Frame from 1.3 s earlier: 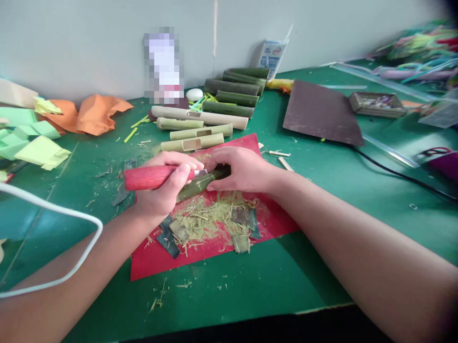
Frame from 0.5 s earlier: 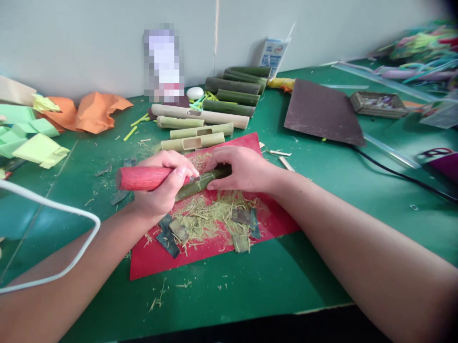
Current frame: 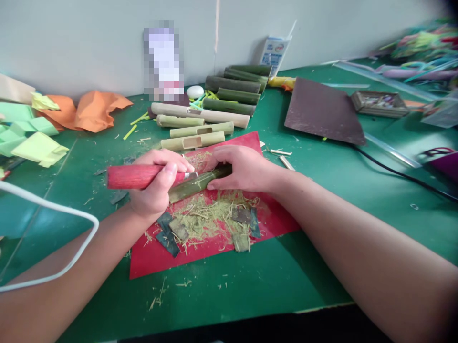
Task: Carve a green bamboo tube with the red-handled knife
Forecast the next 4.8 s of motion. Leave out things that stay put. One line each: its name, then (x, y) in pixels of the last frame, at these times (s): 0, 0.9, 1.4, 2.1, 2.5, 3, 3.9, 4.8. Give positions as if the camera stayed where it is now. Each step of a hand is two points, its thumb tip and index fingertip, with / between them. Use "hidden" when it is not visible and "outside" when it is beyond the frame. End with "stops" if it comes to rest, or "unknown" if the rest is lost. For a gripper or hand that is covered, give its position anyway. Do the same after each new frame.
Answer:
red-handled carving knife: (148, 176) (153, 181) (155, 174) (154, 171) (153, 176) (152, 171) (155, 168) (159, 156)
left hand: (176, 163)/(184, 172) (187, 170)/(188, 178) (198, 175)/(197, 177) (196, 179)/(193, 175) (196, 177)/(190, 182) (196, 176)/(194, 177) (196, 172)/(193, 174) (198, 174)/(194, 171)
right hand: (209, 185)/(210, 175) (211, 184)/(207, 177) (207, 186)/(198, 179) (204, 183)/(199, 176) stops

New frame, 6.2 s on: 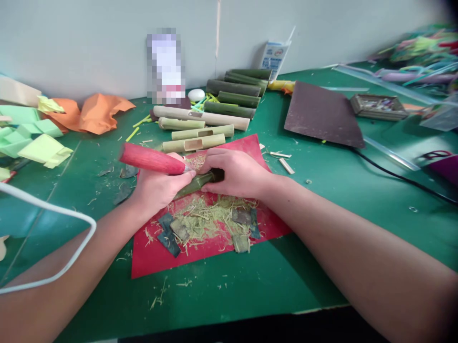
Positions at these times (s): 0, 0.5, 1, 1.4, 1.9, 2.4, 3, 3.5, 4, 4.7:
red-handled carving knife: (157, 162) (160, 163) (152, 159) (145, 155) (144, 154) (174, 177) (259, 142) (277, 127) (272, 128) (250, 145)
green bamboo tube: (198, 183) (198, 183) (195, 183) (195, 183) (195, 184) (213, 188) (213, 188) (213, 188) (214, 188) (209, 176)
left hand: (195, 170)/(189, 173) (198, 177)/(192, 179) (194, 170)/(190, 172) (191, 164)/(184, 164) (191, 160)/(185, 169) (202, 180)/(191, 182) (181, 164)/(192, 150) (188, 154)/(193, 137) (206, 188)/(200, 177) (194, 186)/(196, 178)
right hand: (206, 186)/(202, 178) (206, 185)/(203, 179) (205, 185)/(201, 177) (205, 185)/(201, 177) (202, 185)/(200, 176) (184, 190)/(184, 167) (219, 149)/(236, 140) (240, 127)/(252, 129) (237, 128)/(245, 129) (215, 143)/(218, 145)

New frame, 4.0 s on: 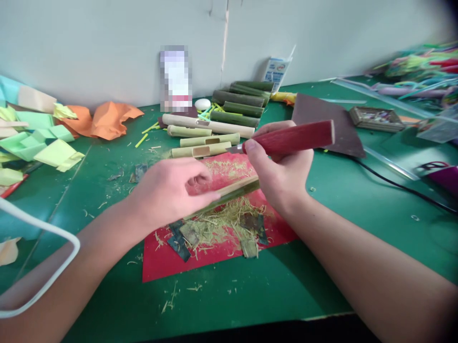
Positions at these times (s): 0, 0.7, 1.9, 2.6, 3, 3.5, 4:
red-handled carving knife: (282, 140) (260, 155) (245, 149) (242, 151) (239, 150) (231, 142) (229, 141)
green bamboo tube: (223, 194) (217, 182) (215, 181) stops
left hand: (216, 194)/(211, 183) (203, 191)/(204, 184) (210, 188)/(207, 182) stops
right hand: (249, 139)/(255, 140) (227, 152)/(229, 154) (213, 166)/(220, 160) (209, 161)/(219, 165) (210, 160)/(219, 168) (207, 159)/(219, 165) (206, 157)/(216, 164)

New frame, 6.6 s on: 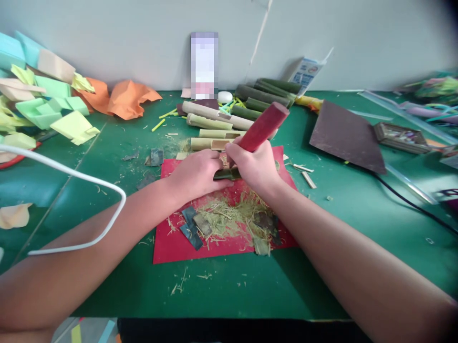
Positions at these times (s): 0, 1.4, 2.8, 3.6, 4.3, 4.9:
red-handled carving knife: (258, 133) (257, 133) (261, 133) (270, 136) (259, 138) (263, 137)
right hand: (230, 149)/(236, 156) (230, 149)/(238, 157) (231, 149)/(239, 156) (235, 146)/(248, 156) (227, 153)/(239, 158) (231, 150)/(243, 159)

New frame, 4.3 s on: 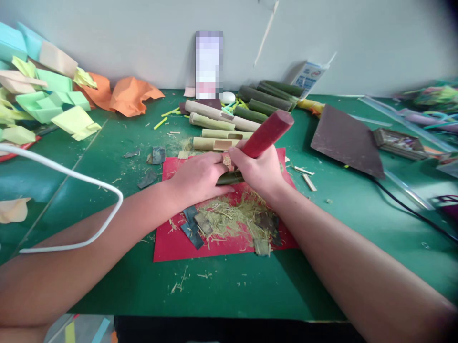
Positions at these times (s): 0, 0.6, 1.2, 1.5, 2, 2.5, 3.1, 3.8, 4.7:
red-handled carving knife: (262, 139) (266, 138) (264, 135) (263, 136) (292, 128) (290, 138) (288, 141) (278, 134) (280, 136)
right hand: (230, 153)/(242, 159) (234, 150)/(246, 159) (233, 151)/(246, 161) (234, 149)/(246, 157) (255, 143)/(256, 153) (254, 147)/(260, 161) (250, 150)/(259, 164) (249, 152)/(260, 159) (248, 150)/(257, 158)

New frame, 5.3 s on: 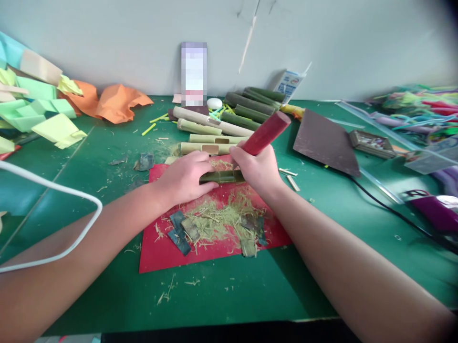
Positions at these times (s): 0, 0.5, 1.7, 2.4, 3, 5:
left hand: (216, 182)/(212, 176) (216, 180)/(214, 173) (217, 178)/(215, 172) (222, 186)/(236, 161) (224, 194)/(241, 155) unknown

